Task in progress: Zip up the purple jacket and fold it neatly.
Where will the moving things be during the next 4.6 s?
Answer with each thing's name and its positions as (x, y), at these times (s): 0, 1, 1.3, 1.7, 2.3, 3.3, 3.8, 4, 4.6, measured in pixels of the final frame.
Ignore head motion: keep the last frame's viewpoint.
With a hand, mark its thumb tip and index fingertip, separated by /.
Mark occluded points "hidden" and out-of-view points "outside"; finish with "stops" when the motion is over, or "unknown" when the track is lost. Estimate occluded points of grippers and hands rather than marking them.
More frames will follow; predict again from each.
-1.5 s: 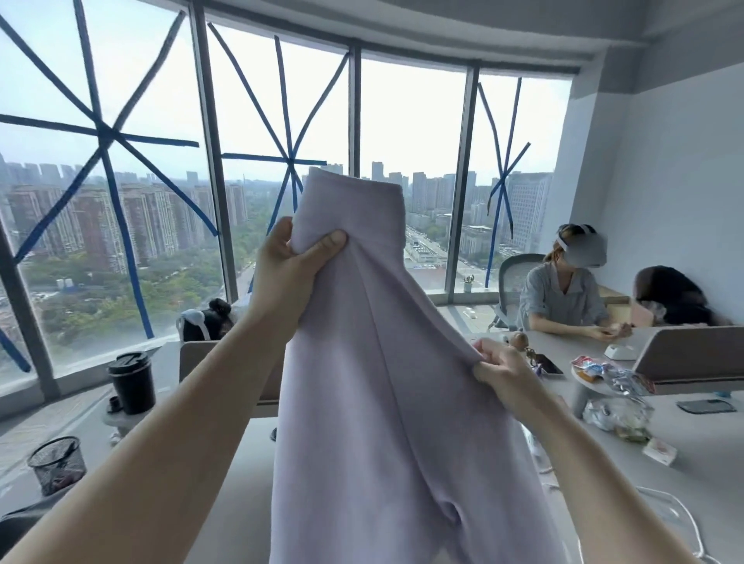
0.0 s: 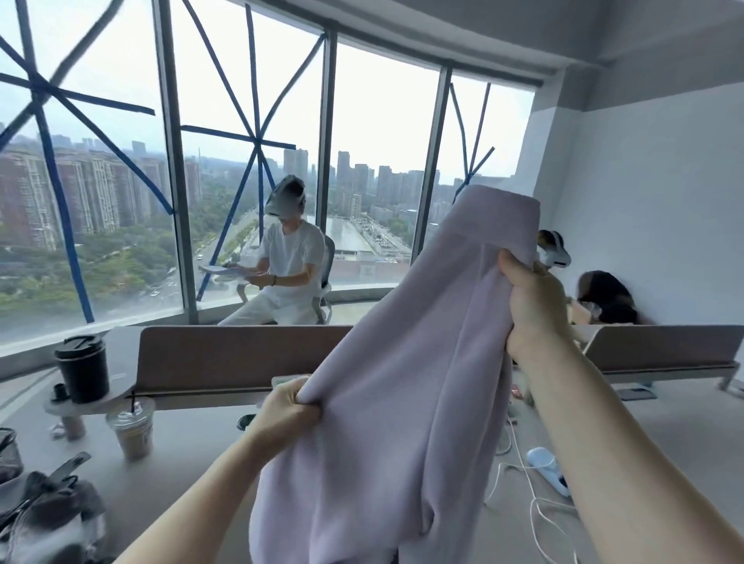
purple fleece jacket: (407, 401) (375, 526) (398, 501) (401, 532) (386, 534) (363, 526) (370, 517) (380, 526) (370, 521)
left hand: (310, 419)/(320, 410) (297, 506)/(290, 501) (340, 476)/(333, 479) (351, 493)/(335, 495) (285, 525)/(271, 520) (237, 516)/(241, 552) outside (220, 555)/outside (246, 516)/(243, 496)
right hand: (495, 252)/(493, 255) (474, 452)/(476, 459) (480, 447)/(479, 453) (472, 457)/(471, 463) (348, 520)/(349, 503) outside (269, 531)/(270, 539) outside (345, 553)/(339, 540)

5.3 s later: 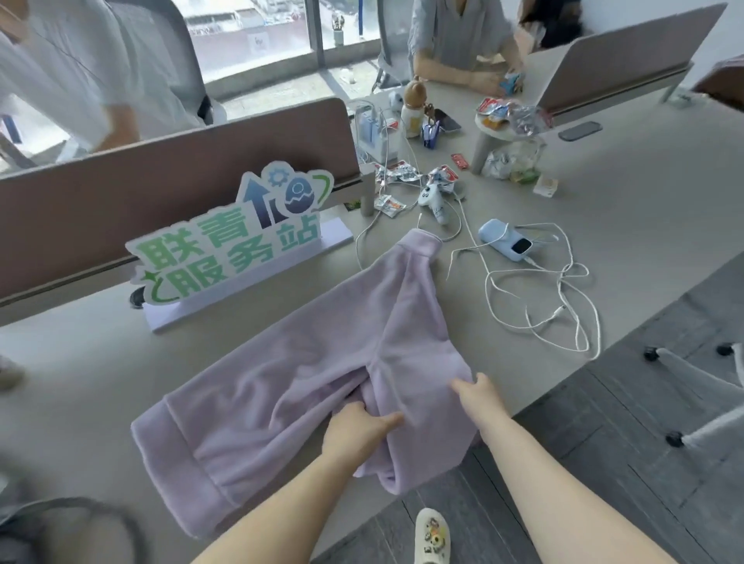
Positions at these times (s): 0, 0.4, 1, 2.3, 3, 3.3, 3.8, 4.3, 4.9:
purple fleece jacket: (331, 372) (355, 365) (344, 391) (371, 401) (373, 412) (367, 411) (329, 404) (311, 382) (334, 369)
left hand: (400, 415)/(378, 425) (413, 385)/(396, 370) (401, 376)/(401, 375) (419, 516)/(423, 498) (442, 492)/(435, 489) (464, 518)/(448, 479) (345, 417)/(334, 407) (293, 375)/(265, 350) (289, 385)/(277, 377)
right hand: (448, 383)/(471, 381) (456, 355)/(444, 347) (468, 348)/(449, 359) (493, 522)/(496, 522) (486, 497)/(470, 482) (480, 463)/(467, 467) (409, 396)/(402, 383) (366, 364)/(350, 350) (367, 343)/(373, 344)

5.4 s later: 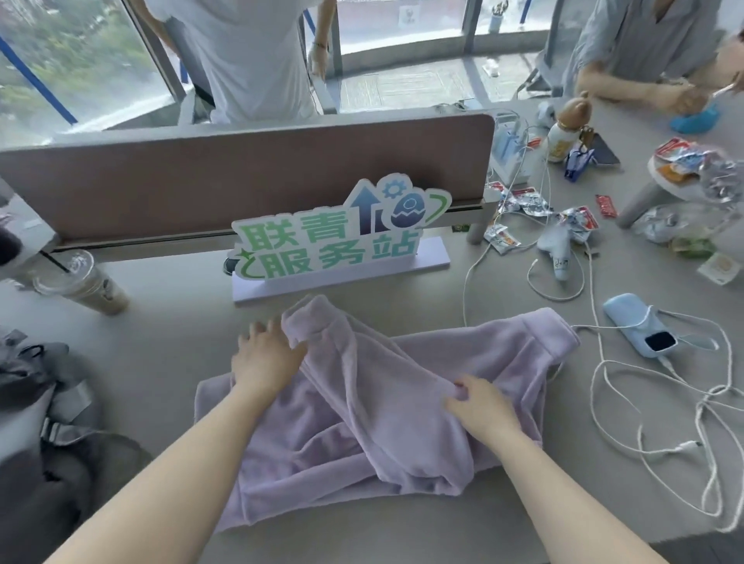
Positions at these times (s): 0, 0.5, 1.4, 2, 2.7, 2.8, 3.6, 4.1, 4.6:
left hand: (304, 340)/(279, 327) (346, 389)/(343, 397) (386, 436)/(388, 434) (368, 423)/(377, 407) (377, 415)/(376, 425) (378, 401)/(367, 413) (340, 353)/(322, 351) (335, 333)/(330, 337) (354, 313)/(342, 326)
right hand: (449, 397)/(452, 388) (460, 398)/(461, 410) (479, 448)/(471, 454) (484, 386)/(483, 401) (472, 400)/(477, 408) (461, 400)/(462, 410) (450, 402)/(457, 386) (460, 407)/(458, 397) (454, 407)/(448, 401)

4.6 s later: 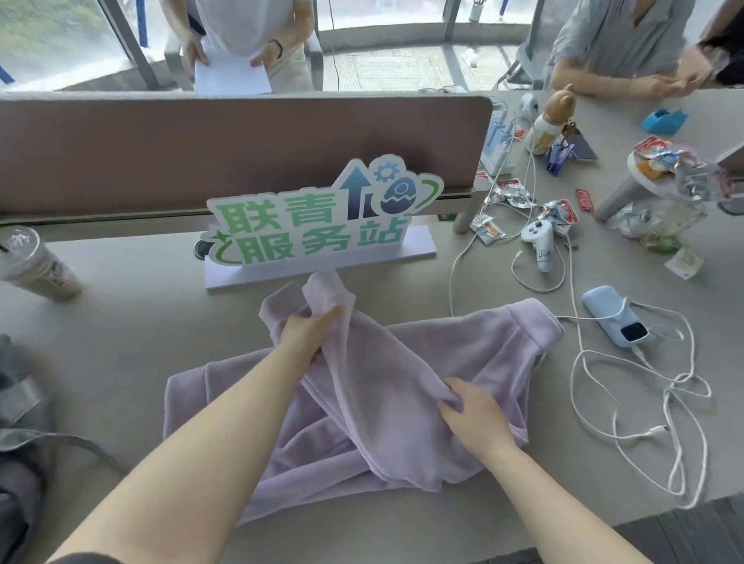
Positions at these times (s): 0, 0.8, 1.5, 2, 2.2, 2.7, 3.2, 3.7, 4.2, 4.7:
purple fleece jacket: (372, 395) (365, 396) (348, 404) (346, 407) (348, 417) (351, 459) (342, 446) (301, 483) (343, 474) (377, 458)
left hand: (342, 302)/(327, 315) (301, 309)/(295, 322) (230, 397)/(219, 403) (279, 382)/(286, 351) (278, 402)/(282, 366) (216, 511)/(237, 491) (145, 538)/(232, 507) (171, 512)/(235, 508) (308, 427)/(311, 427) (330, 418)/(325, 415)
right hand: (443, 399)/(436, 393) (451, 392)/(448, 394) (384, 436)/(382, 423) (300, 503)/(309, 447) (328, 537)/(341, 479) outside/(299, 536) outside/(275, 553) outside (399, 525)/(404, 512) (412, 500)/(427, 487)

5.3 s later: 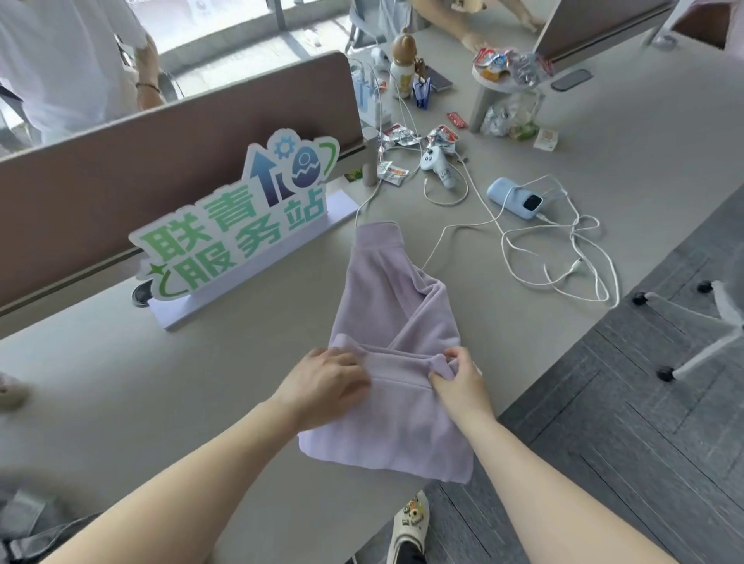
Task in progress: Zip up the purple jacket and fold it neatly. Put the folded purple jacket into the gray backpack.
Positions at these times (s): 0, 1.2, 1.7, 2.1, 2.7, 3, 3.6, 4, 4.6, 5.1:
purple fleece jacket: (387, 366) (389, 362) (390, 408) (368, 393) (354, 407) (340, 415) (341, 411) (169, 488) outside outside
left hand: (363, 389)/(369, 379) (320, 413)/(340, 368) (317, 366)/(319, 377) (312, 383)/(285, 350) (303, 381)/(265, 354) (264, 397)/(230, 393) (297, 420)/(297, 422) (48, 497)/(54, 512) outside outside
right hand: (436, 369)/(443, 354) (449, 436)/(433, 386) (457, 335)/(451, 336) (403, 341)/(411, 311) (345, 372)/(368, 345) (325, 386)/(351, 318) (328, 386)/(323, 353) (152, 423)/(161, 382) outside outside

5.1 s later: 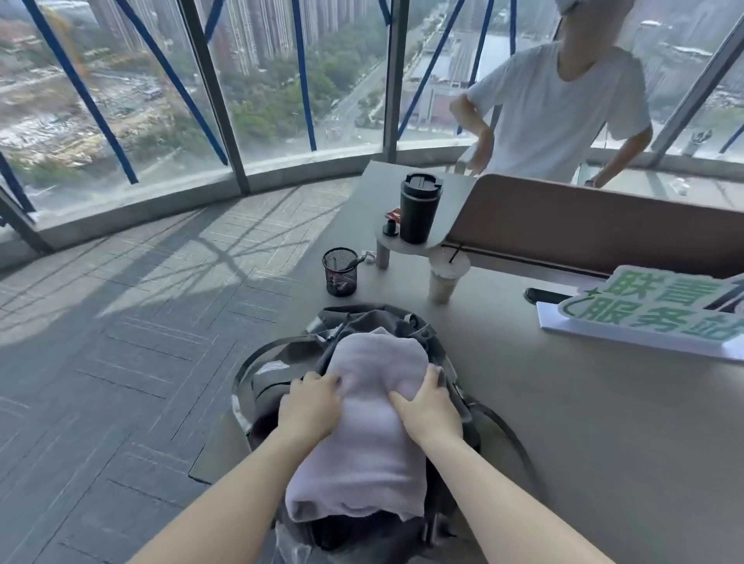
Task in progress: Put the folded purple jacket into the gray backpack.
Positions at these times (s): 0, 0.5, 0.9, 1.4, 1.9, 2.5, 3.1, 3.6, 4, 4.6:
purple fleece jacket: (366, 424) (369, 427) (354, 421) (361, 414) (360, 416) (363, 414) (379, 418) (369, 415) (383, 405) (399, 389)
gray backpack: (355, 436) (360, 432) (358, 425) (358, 428) (362, 434) (371, 428) (381, 429) (381, 435) (388, 427) (398, 420)
left hand: (336, 388)/(337, 378) (304, 373)/(315, 368) (339, 357)/(341, 341) (395, 428)/(395, 364) (395, 433)/(394, 374) (391, 436)/(413, 400) (409, 417)/(410, 384) (293, 433)/(297, 428) (288, 471)/(319, 458) (297, 433)/(296, 434)
right hand: (393, 387)/(432, 366) (404, 397)/(441, 370) (387, 384)/(410, 359) (448, 419)/(448, 420) (462, 413)/(467, 394) (474, 350)/(482, 370) (460, 359)/(466, 369) (350, 504)/(341, 438) (386, 465)/(373, 417) (392, 449)/(380, 435)

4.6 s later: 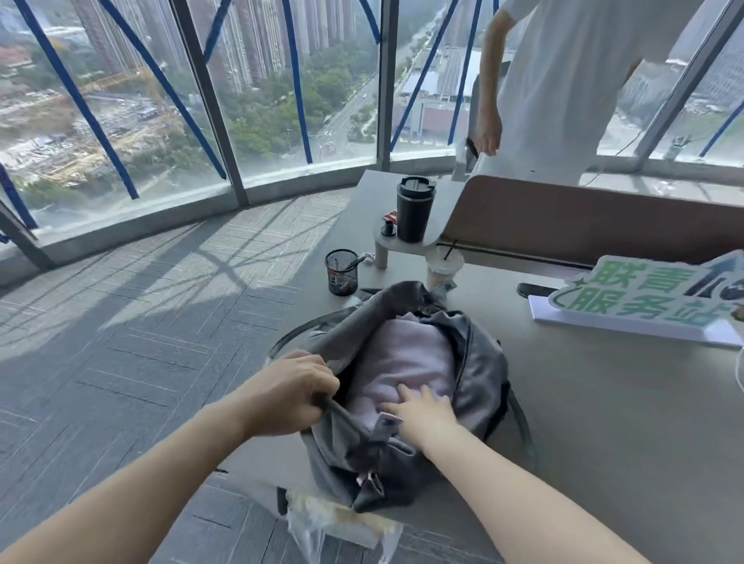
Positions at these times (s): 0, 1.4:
gray backpack: (401, 395) (386, 387)
left hand: (310, 406)/(310, 406) (334, 289)/(326, 305)
right hand: (396, 426)/(385, 416) (491, 342)/(493, 367)

